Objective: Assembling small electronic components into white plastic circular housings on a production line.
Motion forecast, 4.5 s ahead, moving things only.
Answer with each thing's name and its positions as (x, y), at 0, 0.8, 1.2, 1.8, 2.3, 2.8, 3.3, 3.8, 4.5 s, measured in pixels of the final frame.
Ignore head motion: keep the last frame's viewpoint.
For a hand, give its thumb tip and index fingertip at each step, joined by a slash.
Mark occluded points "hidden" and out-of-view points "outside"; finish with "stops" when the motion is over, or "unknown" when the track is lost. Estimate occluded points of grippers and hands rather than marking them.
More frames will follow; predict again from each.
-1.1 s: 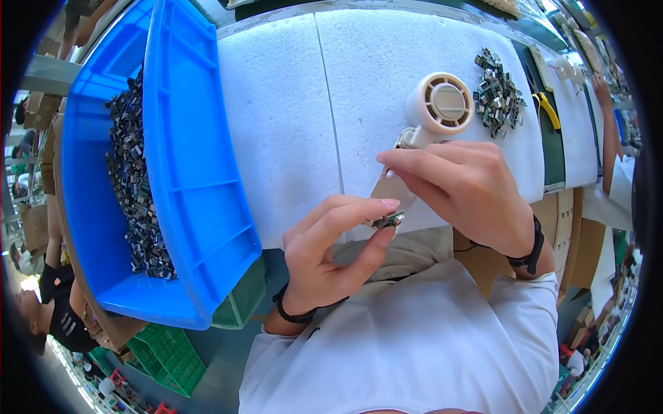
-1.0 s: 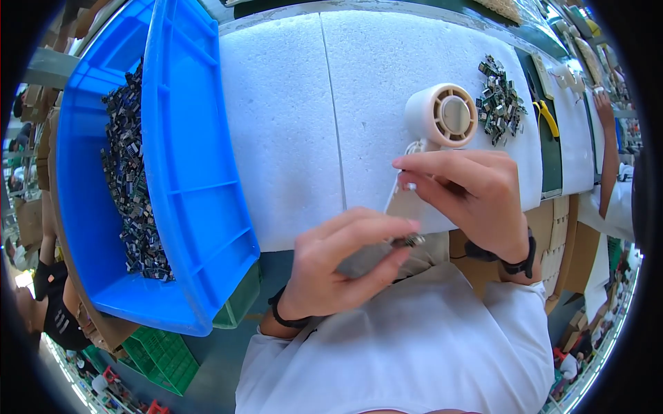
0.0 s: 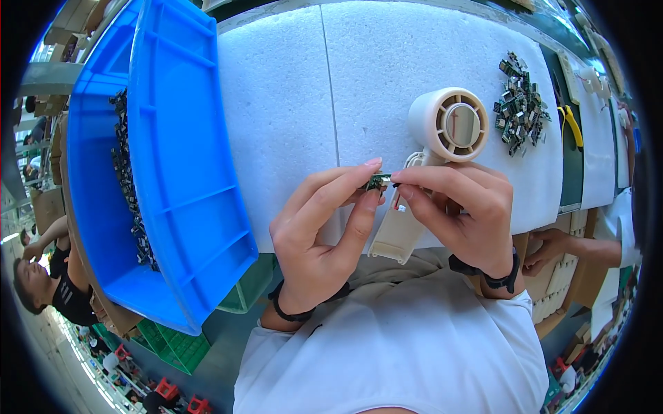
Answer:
small green circuit board: (379, 182) (390, 187) (404, 196) (411, 204) (399, 187) (409, 189) (413, 193) (416, 200) (414, 210)
left hand: (370, 198)/(370, 165) (372, 200)/(378, 169) (384, 206)/(399, 180) (390, 215)/(409, 191) (383, 205)/(391, 172) (392, 208)/(403, 178) (391, 207)/(406, 180) (393, 211)/(409, 189) (392, 217)/(406, 204)
right hand: (410, 190)/(402, 176) (415, 195)/(415, 183) (424, 205)/(426, 192) (421, 210)/(425, 191) (427, 216)/(443, 194) (416, 242)/(403, 236) (430, 209)/(443, 180) (431, 207)/(453, 190) (421, 222)/(446, 226)

